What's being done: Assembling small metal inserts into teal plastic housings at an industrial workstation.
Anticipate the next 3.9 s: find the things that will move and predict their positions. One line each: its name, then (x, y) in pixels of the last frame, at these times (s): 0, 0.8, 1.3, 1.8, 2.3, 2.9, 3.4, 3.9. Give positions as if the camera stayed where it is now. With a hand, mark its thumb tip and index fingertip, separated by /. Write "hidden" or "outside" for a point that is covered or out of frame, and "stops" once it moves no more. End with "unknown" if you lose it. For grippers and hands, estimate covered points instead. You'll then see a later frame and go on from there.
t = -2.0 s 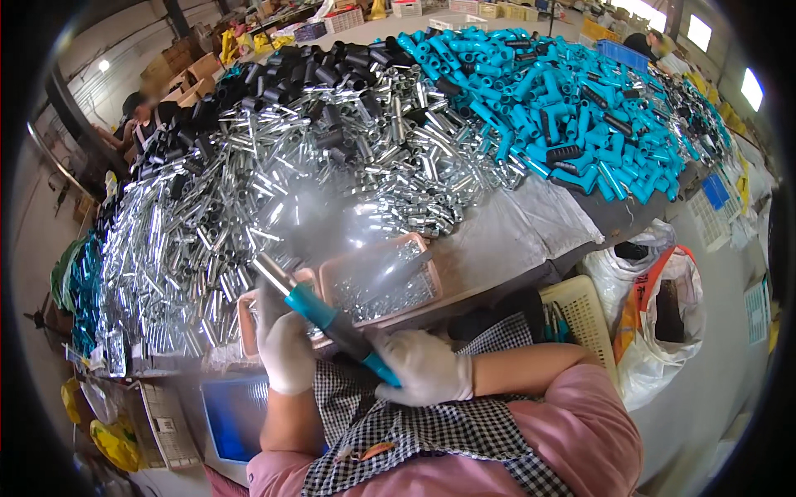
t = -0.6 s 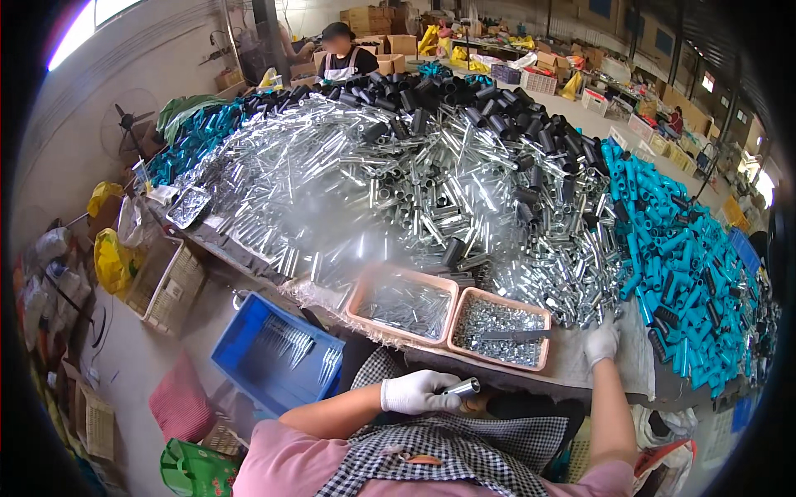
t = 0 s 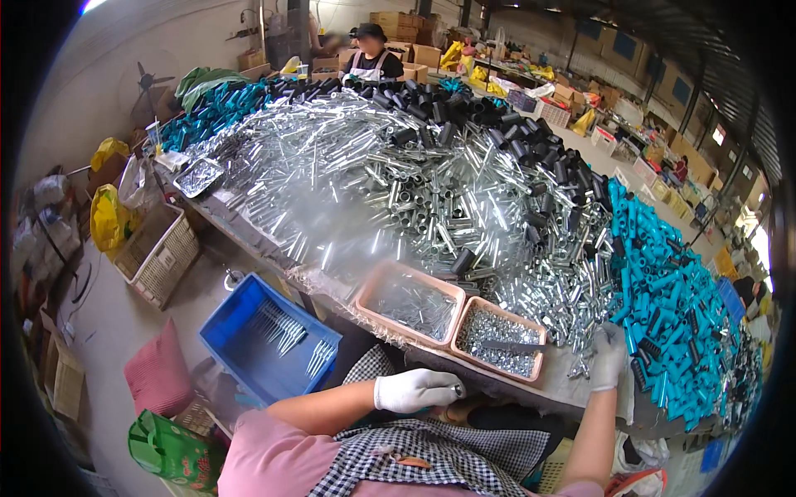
teal and black spray gun with chrome tip: (429, 393) (457, 415) stops
small chrome nozzle fitting: (606, 333) (491, 411) (492, 408) (490, 409) (491, 414) (483, 418) (492, 414) (483, 417)
left hand: (453, 395)/(460, 399) (468, 427)/(474, 416) (470, 423)/(466, 416) (469, 423)/(467, 415) (466, 428)/(468, 418) stops
right hand: (594, 336)/(598, 328) (469, 419)/(480, 403) (475, 419)/(481, 399) (476, 421)/(479, 404) (477, 427)/(483, 410) (476, 426)/(483, 419) (472, 419)/(480, 411) (480, 424)/(482, 411)

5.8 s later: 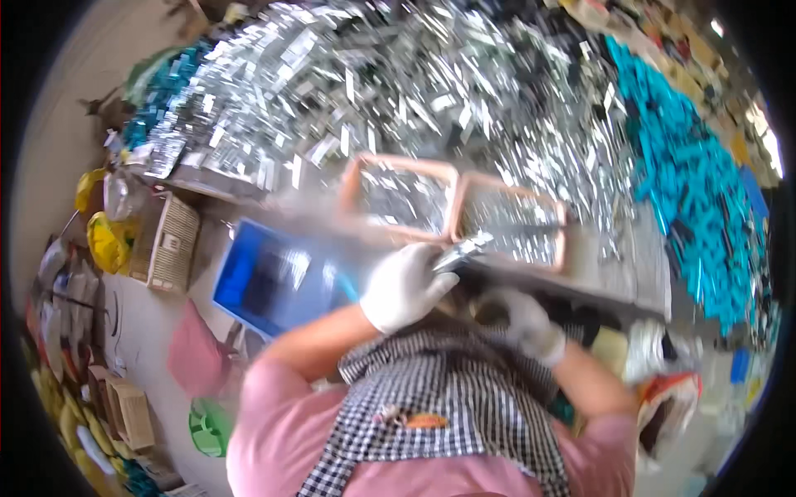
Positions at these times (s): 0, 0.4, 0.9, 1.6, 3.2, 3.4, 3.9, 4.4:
teal and black spray gun with chrome tip: (417, 273) (486, 306) (498, 325) (494, 328) hidden hidden hidden hidden
small chrome nozzle fitting: (479, 242) (412, 281) hidden hidden hidden hidden hidden hidden
left hand: (441, 281)/(431, 267) (444, 275)/(465, 279) (498, 313)/(505, 327) (495, 313)/(502, 327) (470, 290)/(475, 298) (481, 318)/(478, 314) (472, 325)/(470, 325) (471, 323)/(468, 323)
right hand: (490, 327)/(479, 305) (527, 331)/(512, 311) (494, 327)/(493, 331) (488, 336)/(487, 336) (469, 285)/(466, 283) (455, 281)/(445, 280) (460, 294)/(452, 294) (457, 287)/(452, 287)

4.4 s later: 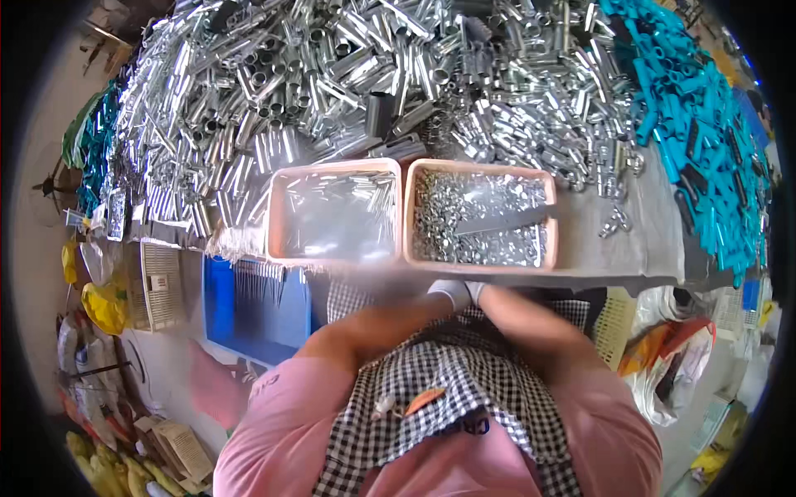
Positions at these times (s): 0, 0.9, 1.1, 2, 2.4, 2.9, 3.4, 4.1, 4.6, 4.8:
teal and black spray gun with chrome tip: hidden (488, 349) (524, 392) (578, 348) hidden hidden hidden hidden hidden hidden
metal valve insert with thin rod: hidden hidden hidden hidden hidden hidden hidden hidden outside (354, 29)
left hand: (466, 305)/(463, 303) (454, 284)/(460, 290) (503, 327)/(512, 336) (519, 251)/(532, 231) (530, 270)/(533, 246) (528, 264)/(525, 241) (533, 256)/(523, 234) (389, 82)/(366, 62) (382, 29)/(364, 35) (382, 50)/(362, 51)
right hand: (443, 272)/(439, 271) (512, 390)/(507, 348) (527, 425)/(521, 395) (584, 347)/(590, 342) (574, 334)/(573, 330) (642, 299)/(639, 298) (557, 340)/(556, 338) (556, 283)/(558, 281) (533, 244)/(537, 239) (512, 258)/(515, 250)

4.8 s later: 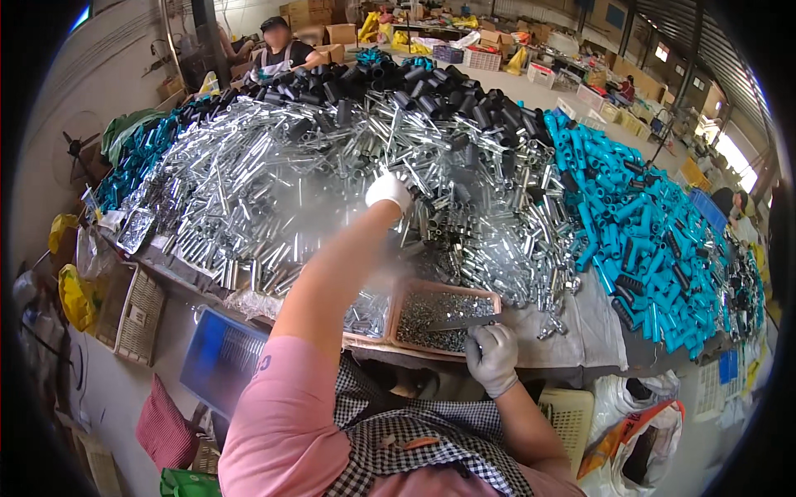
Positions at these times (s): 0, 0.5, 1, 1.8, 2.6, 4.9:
metal valve insert with thin rod: (387, 168) (396, 259) (429, 343) (525, 343) (439, 383) (422, 380)
left hand: (402, 189)/(387, 185) (410, 285)/(405, 282) (428, 334)/(424, 341) (438, 298)/(445, 281) (436, 401)/(439, 379) (356, 334)/(351, 325)
right hand: (471, 339)/(473, 332) (460, 340)/(463, 322) (467, 356)/(464, 347) (533, 339)/(507, 333) (439, 393)/(442, 365) (433, 397)/(441, 381)

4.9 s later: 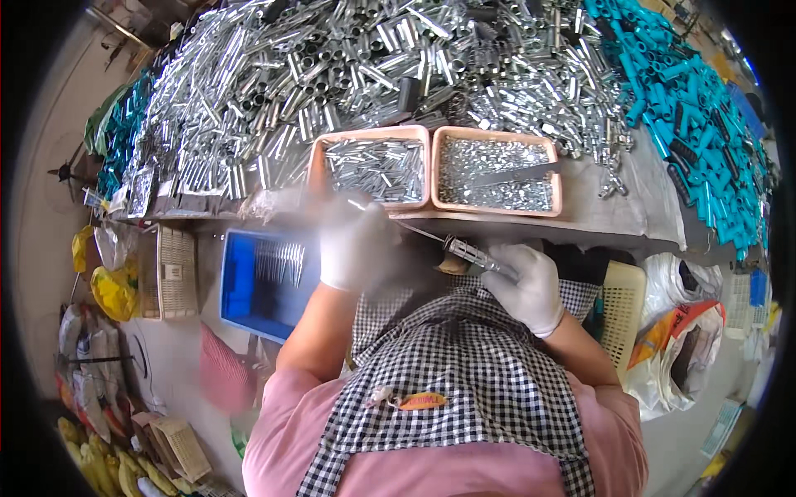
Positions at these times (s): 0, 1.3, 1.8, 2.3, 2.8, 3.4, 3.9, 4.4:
metal valve insert with thin rod: (473, 256) (495, 250) (493, 253) (502, 246) (573, 235) (665, 193) (669, 194) (669, 184)
teal plastic pistol-shaped housing: hidden hidden hidden hidden hidden (657, 107) (619, 82) (637, 156)
left hand: (383, 210)/(375, 200) (429, 204)/(438, 215) (449, 220)/(459, 231) (471, 216)/(479, 230) (535, 187)/(541, 183) (636, 127)/(626, 101) (630, 125)/(628, 107) (603, 147)/(606, 140)
right hand: (487, 275)/(495, 255) (507, 272)/(520, 253) (507, 275)/(518, 257) (508, 267)/(521, 247) (567, 252)/(580, 239) (658, 211)/(660, 206) (664, 207)/(665, 203) (663, 195)/(663, 186)

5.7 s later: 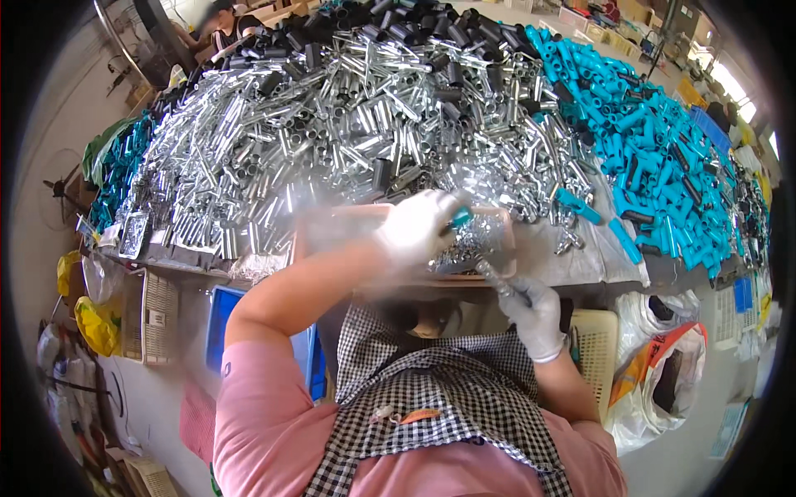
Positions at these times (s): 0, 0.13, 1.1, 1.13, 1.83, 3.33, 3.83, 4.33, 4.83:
metal valve insert with thin rod: (498, 282) (491, 286) (440, 332) (439, 332) (438, 312) hidden hidden hidden hidden
teal plastic housing: (458, 220) (401, 207) (435, 338) (435, 337) (443, 313) (450, 348) (466, 331) (462, 305) (465, 297)
left hand: (444, 234)/(459, 194) (414, 218)/(397, 172) (422, 304)/(426, 322) (426, 306)/(430, 323) (378, 240)/(382, 227) (439, 362)/(441, 333) (447, 338)/(464, 308) (421, 246)/(414, 241) (439, 239)/(432, 237)
right hand: (501, 302)/(505, 289) (495, 306)/(502, 291) (434, 354)/(442, 321) (432, 355)/(439, 323) (446, 333)/(461, 323) (448, 366)/(454, 337) (471, 355)/(471, 318) (480, 332)/(485, 301) (480, 324)/(486, 295)

